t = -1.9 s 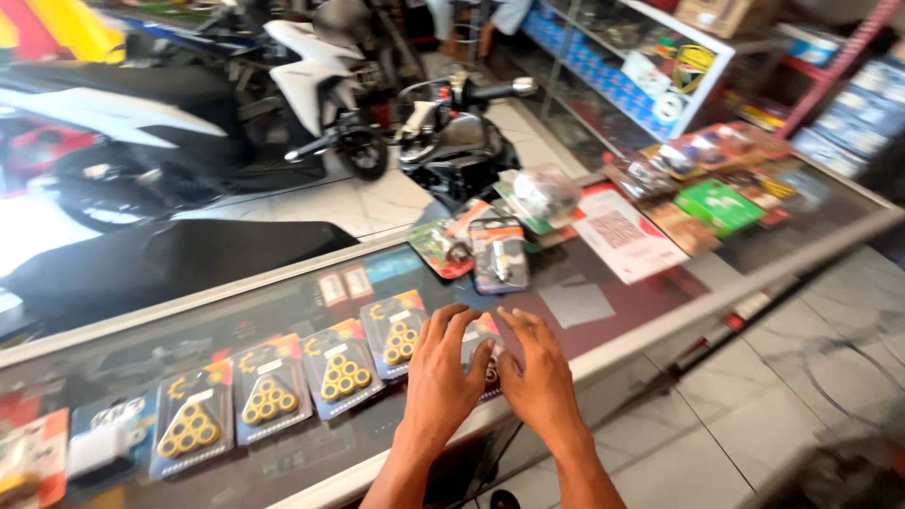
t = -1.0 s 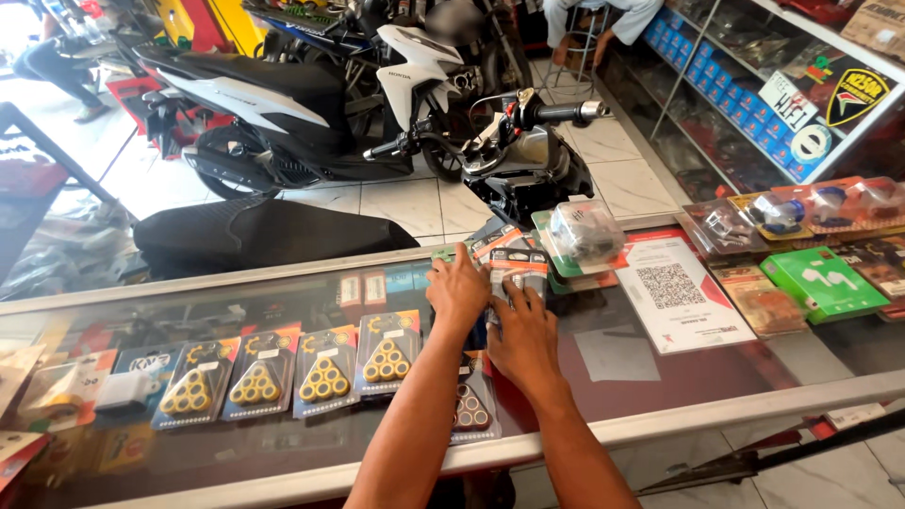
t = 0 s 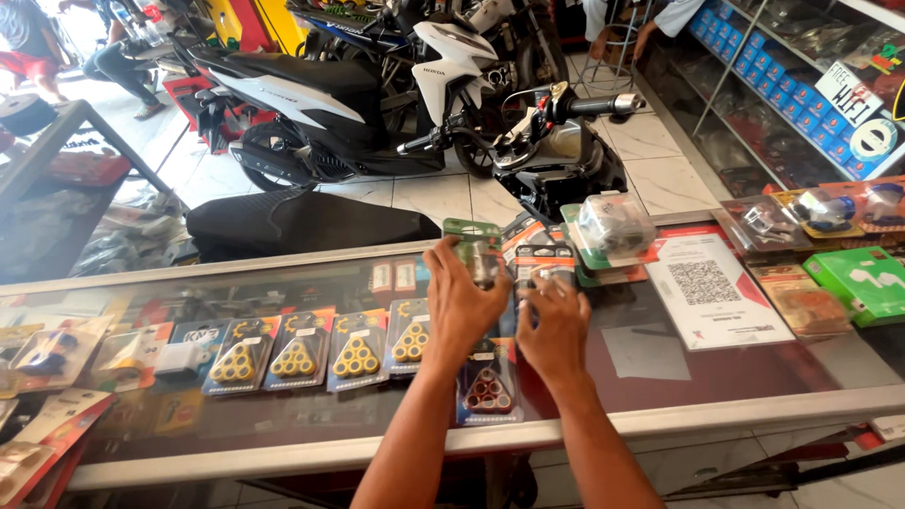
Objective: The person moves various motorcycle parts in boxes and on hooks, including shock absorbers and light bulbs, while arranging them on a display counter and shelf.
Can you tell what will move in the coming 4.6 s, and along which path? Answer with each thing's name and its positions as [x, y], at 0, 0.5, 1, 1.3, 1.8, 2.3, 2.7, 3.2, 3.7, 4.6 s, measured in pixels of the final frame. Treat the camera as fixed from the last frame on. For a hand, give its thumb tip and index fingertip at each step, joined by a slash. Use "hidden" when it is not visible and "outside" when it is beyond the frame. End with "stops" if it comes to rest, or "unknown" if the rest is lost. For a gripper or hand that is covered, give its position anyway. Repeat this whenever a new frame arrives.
green LED bulb blister pack: [475, 256] [537, 324] [638, 402] [693, 473] outside outside hidden hidden hidden hidden
left hand: [498, 277]/[452, 242] [573, 357]/[508, 283] [613, 385]/[628, 394] [673, 456]/[668, 458] outside outside unknown
right hand: [526, 305]/[522, 293] [582, 339]/[587, 318] [678, 445]/[692, 427] outside/[750, 503] outside outside unknown

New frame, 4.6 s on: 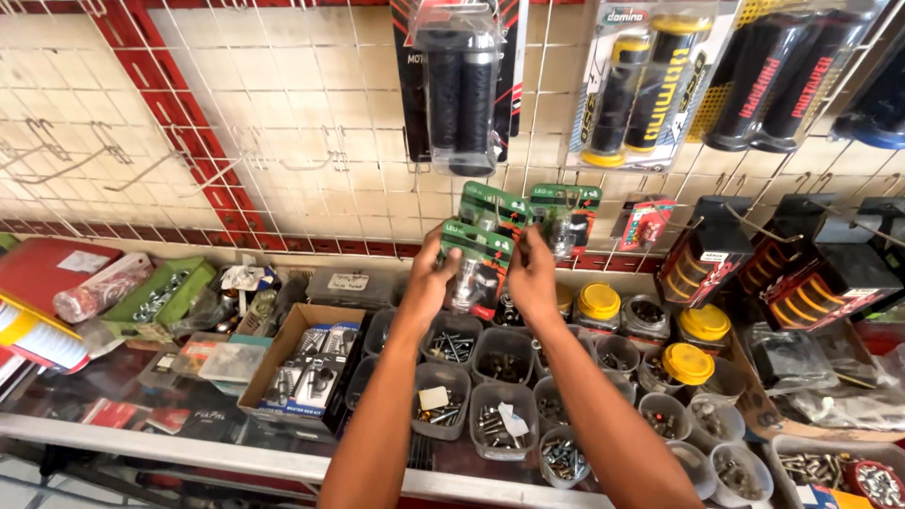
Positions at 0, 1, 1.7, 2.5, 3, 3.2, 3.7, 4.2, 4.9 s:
green LED bulb blister pack: [472, 270] [460, 294] [488, 311] [505, 328] [547, 321] [582, 314] [593, 234] [576, 247] [576, 246]
green LED bulb blister pack: [493, 218] [539, 246] [566, 247] [566, 226] [585, 192] stops
left hand: [460, 246]/[459, 221] [441, 265]/[460, 245] [470, 286]/[486, 270] [489, 305]/[495, 295] [529, 297]/[530, 302] [568, 284]/[575, 276] [587, 180]/[574, 177] [575, 197]/[565, 194] [563, 242]/[540, 224]
right hand: [508, 245]/[507, 239] [565, 254]/[559, 244] [590, 245]/[582, 238] [585, 238]/[592, 236] [605, 302]/[585, 293] [620, 281]/[597, 274] [622, 199]/[603, 202] [599, 218]/[589, 228] [605, 248]/[618, 234]

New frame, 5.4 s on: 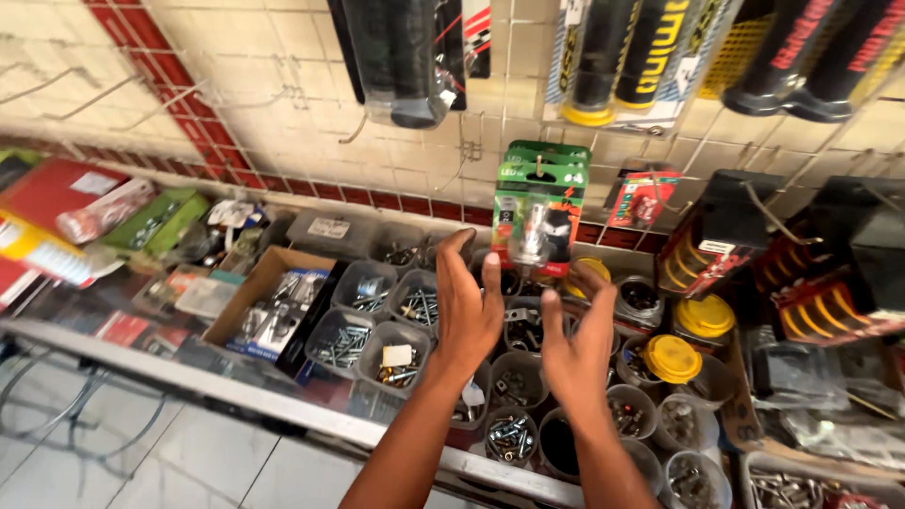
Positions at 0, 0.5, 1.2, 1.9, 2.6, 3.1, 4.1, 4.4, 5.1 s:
left hand: [494, 256]/[469, 231] [438, 365]/[416, 337] outside unknown
right hand: [551, 293]/[579, 264] [471, 391]/[471, 351] outside unknown

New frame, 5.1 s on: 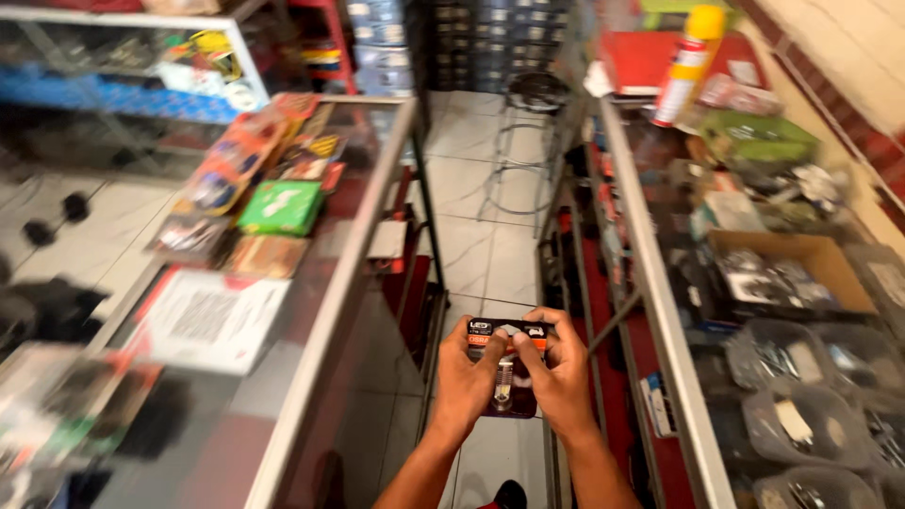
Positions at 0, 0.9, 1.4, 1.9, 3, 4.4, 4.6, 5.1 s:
black and orange Osram bulb pack: [508, 366] [813, 313] outside outside outside outside stops
left hand: [501, 329]/[500, 338] [805, 308]/[788, 310] outside outside outside outside outside [786, 319]/[814, 280]
right hand: [519, 335]/[525, 318] [817, 329]/[822, 337] outside outside outside outside outside [785, 346]/[836, 291]

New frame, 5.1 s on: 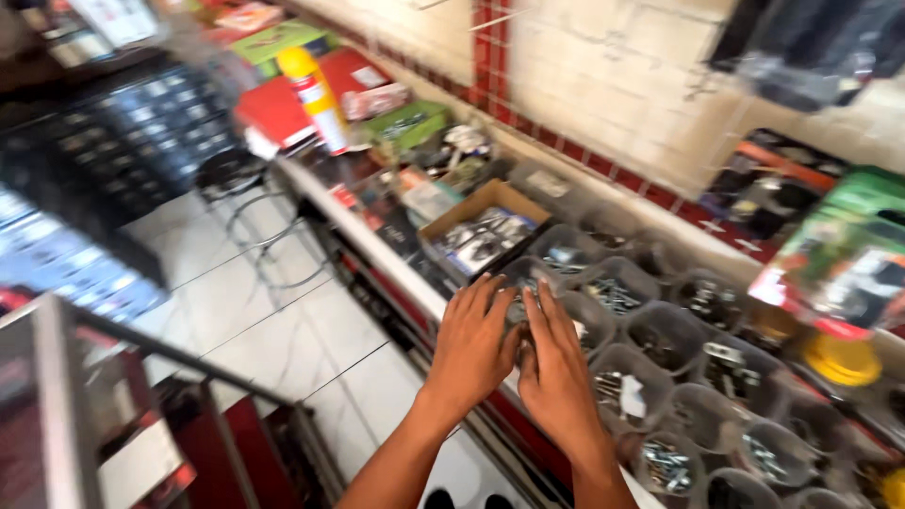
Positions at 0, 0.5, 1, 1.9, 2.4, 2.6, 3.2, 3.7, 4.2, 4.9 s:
left hand: [517, 330]/[511, 289] [309, 438]/[284, 412] outside outside unknown
right hand: [532, 351]/[529, 289] [334, 438]/[296, 390] outside outside unknown

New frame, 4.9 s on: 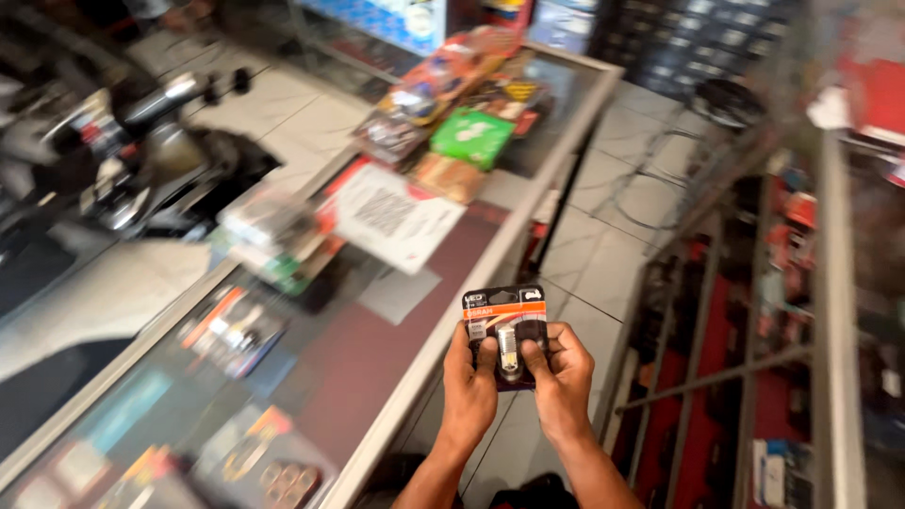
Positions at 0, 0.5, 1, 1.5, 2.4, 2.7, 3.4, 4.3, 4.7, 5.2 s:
black and orange Osram bulb pack: [506, 336] [677, 325] [860, 348] outside outside outside outside outside outside outside
left hand: [489, 336]/[497, 321] [664, 319]/[674, 310] [849, 338]/[864, 332] outside outside outside outside outside outside outside
right hand: [525, 339]/[525, 334] [702, 335]/[703, 333] [877, 365]/[876, 362] outside outside outside outside outside outside outside

